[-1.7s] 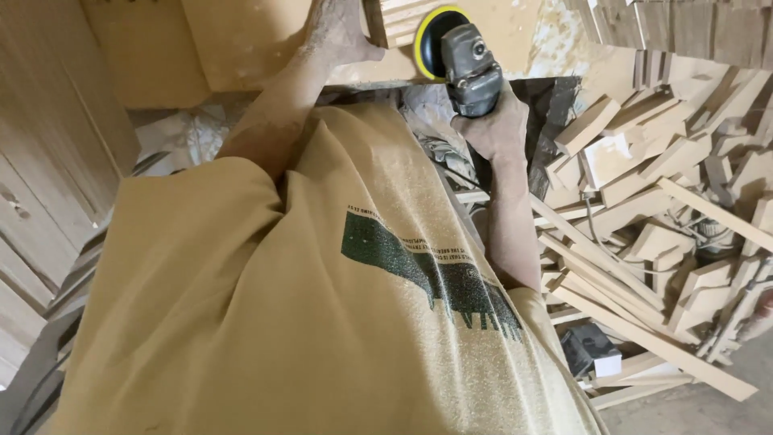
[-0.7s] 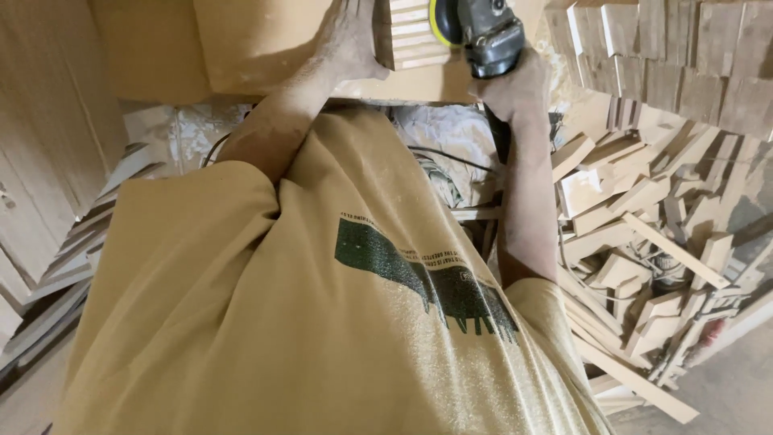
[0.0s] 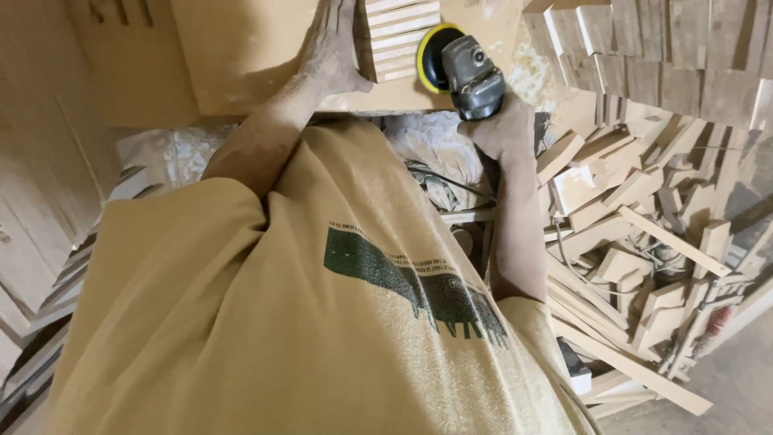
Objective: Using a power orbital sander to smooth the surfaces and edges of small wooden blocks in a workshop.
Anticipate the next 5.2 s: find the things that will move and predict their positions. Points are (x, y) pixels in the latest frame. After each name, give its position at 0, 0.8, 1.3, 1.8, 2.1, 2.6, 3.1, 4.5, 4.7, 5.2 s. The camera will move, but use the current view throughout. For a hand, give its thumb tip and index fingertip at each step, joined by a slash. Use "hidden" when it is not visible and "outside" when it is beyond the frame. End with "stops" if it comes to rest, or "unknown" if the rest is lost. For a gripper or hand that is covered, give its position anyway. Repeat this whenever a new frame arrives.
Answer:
black power sander with yellow disc: (471, 77) (421, 99) (506, 111) (496, 168) (493, 165) (496, 135) (439, 86) (471, 26) (410, 61) (421, 103)
stack of small wooden blocks: (399, 39) (402, 41) (402, 47) (437, 39) (416, 46) (401, 51) (376, 47) (392, 41) (360, 36) (384, 47)
left hand: (372, 87)/outside (372, 75)/(348, 11) (383, 80)/(355, 3) (438, 79)/(426, 24) (390, 83)/outside (386, 89)/(353, 25) (374, 84)/(346, 12) (377, 90)/(347, 1) (379, 84)/(354, 6) (377, 77)/(355, 31)
right hand: (469, 129)/(479, 94) (423, 142)/(444, 114) (481, 148)/(492, 131) (471, 183)/(473, 180) (468, 181)/(482, 167) (469, 166)/(479, 161) (438, 137)/(454, 97) (468, 87)/(476, 43) (425, 115)/(440, 76) (430, 154)/(449, 117)

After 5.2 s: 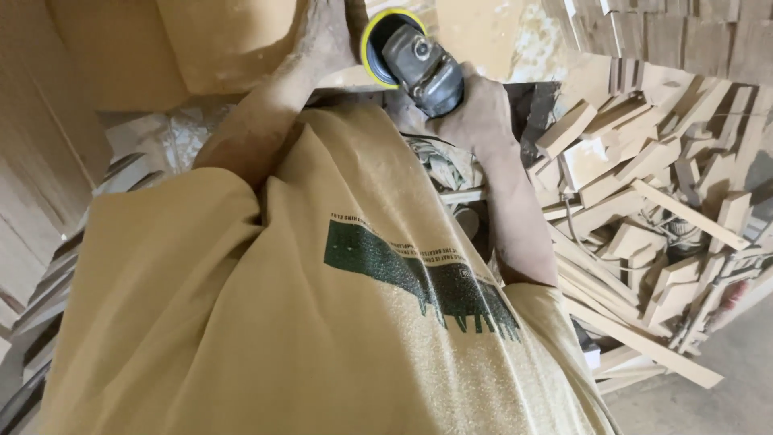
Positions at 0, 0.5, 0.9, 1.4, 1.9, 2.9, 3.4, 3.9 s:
black power sander with yellow disc: (423, 70) (421, 79) (428, 72) (427, 26) outside (520, 97) (504, 137) (499, 121)
stack of small wooden blocks: (380, 10) (381, 13) (377, 13) (358, 13) (373, 20) (403, 3) (432, 2) (397, 4)
left hand: (375, 44)/outside (371, 51)/(363, 44) (358, 45)/(357, 39) (375, 53)/outside (370, 53)/outside (398, 55)/outside (421, 30)/outside (379, 45)/outside
right hand: (433, 126)/(453, 85) (438, 131)/(451, 94) (436, 127)/(448, 88) (418, 81)/(446, 33) (423, 51)/(442, 10) (488, 124)/(494, 114) (477, 155)/(484, 147) (468, 146)/(471, 144)

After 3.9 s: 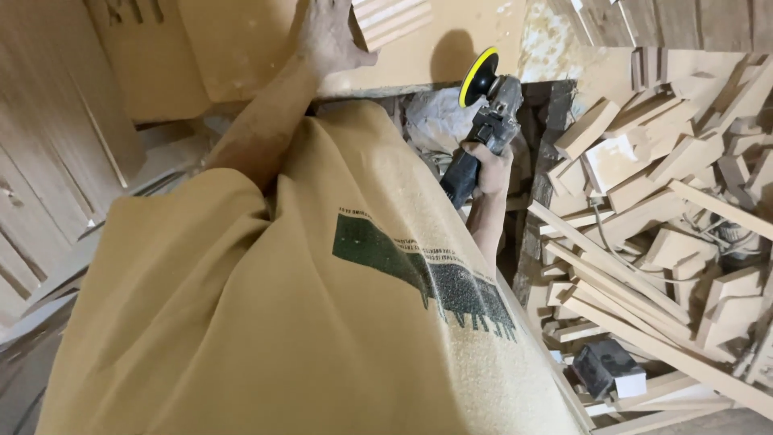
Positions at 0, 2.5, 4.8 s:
black power sander with yellow disc: (494, 121) (578, 272) (589, 198)
stack of small wooden blocks: (389, 18) outside outside
right hand: (464, 146)/(468, 145) (562, 263)/(569, 253) (564, 202)/(565, 183)

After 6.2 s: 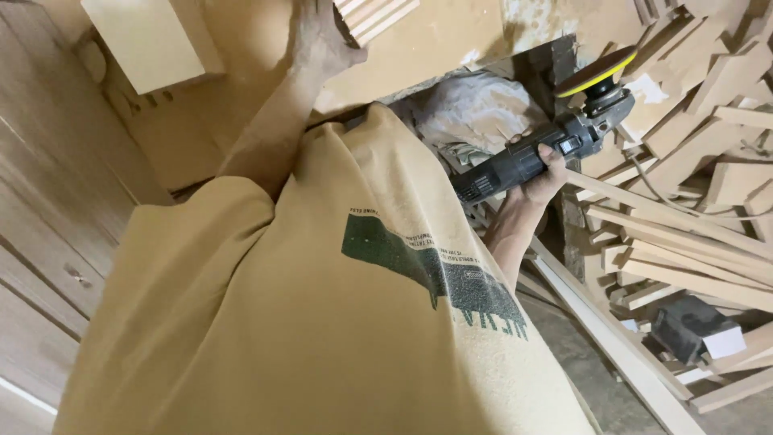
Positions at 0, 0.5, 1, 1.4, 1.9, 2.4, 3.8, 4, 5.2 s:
black power sander with yellow disc: (576, 133) (539, 85) (411, 32) outside outside (397, 16) (534, 76) (535, 94) (430, 28)
stack of small wooden blocks: (374, 16) (377, 22) (353, 26) (373, 14) (375, 9) (346, 25) (396, 2) outside (367, 10)
left hand: (365, 47)/outside (371, 53)/(334, 24) (367, 56)/(332, 9) (365, 56)/(330, 2) (366, 56)/outside (359, 44)/(335, 18) (407, 33)/outside (405, 13)/outside (365, 52)/(322, 1)
right hand: (542, 150)/(541, 133) (503, 113)/(508, 103) (425, 82)/(435, 41) (443, 35)/outside (454, 19)/outside (408, 61)/(425, 17) (515, 99)/(510, 87) (517, 116)/(513, 103) (442, 82)/(451, 55)

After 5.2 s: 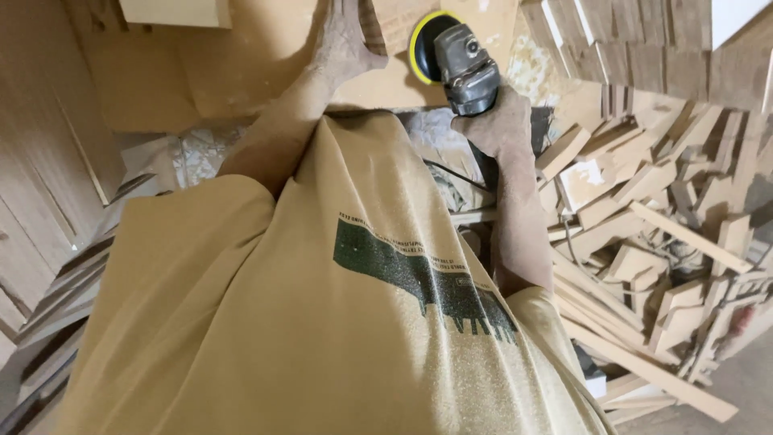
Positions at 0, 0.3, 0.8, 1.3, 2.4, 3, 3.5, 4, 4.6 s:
black power sander with yellow disc: (465, 69) (427, 26) (426, 11) (431, 56) (486, 67) (434, 21) (518, 24) (515, 142) (497, 128)
stack of small wooden blocks: (399, 21) (368, 27) (382, 40) (376, 13) (404, 27) (375, 28) (409, 18) (439, 13) (396, 38)
left hand: (384, 60)/outside (389, 63)/outside (386, 62)/outside (393, 64)/outside (383, 61)/(360, 8) (384, 61)/outside (388, 57)/outside (432, 38)/(423, 6) (382, 72)/(349, 6)
right hand: (461, 122)/(475, 99) (444, 85)/(455, 32) (442, 71)/(457, 17) (434, 104)/(456, 62) (477, 123)/(489, 89) (422, 75)/(455, 26) (496, 69)/(508, 37) (490, 161)/(487, 160) (470, 153)/(476, 147)

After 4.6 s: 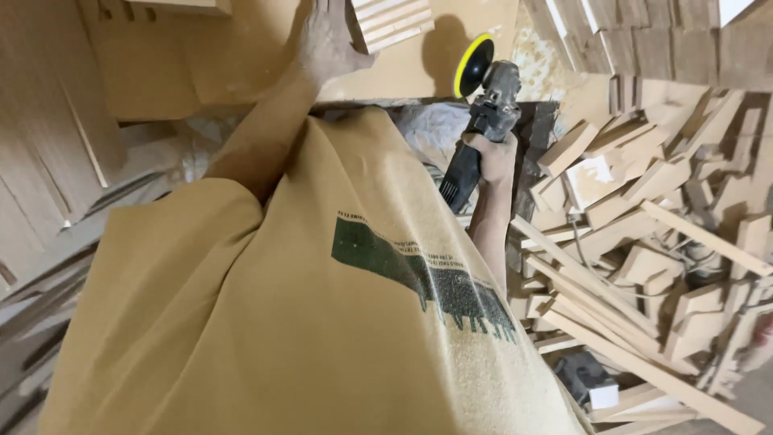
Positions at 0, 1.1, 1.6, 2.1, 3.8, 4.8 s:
black power sander with yellow disc: (493, 111) (395, 33) (395, 4) (455, 10) (502, 136) (491, 75)
stack of small wooden blocks: (391, 21) (342, 21) (363, 35) (378, 12) outside (400, 18)
left hand: (377, 55)/outside (376, 58)/outside (361, 58)/outside (364, 58)/outside (420, 30)/outside (388, 52)/outside
right hand: (465, 136)/(472, 131) (397, 82)/(418, 41) (404, 59)/(418, 13) (454, 75)/(466, 31) (474, 158)/(481, 153) (467, 121)/(482, 110)

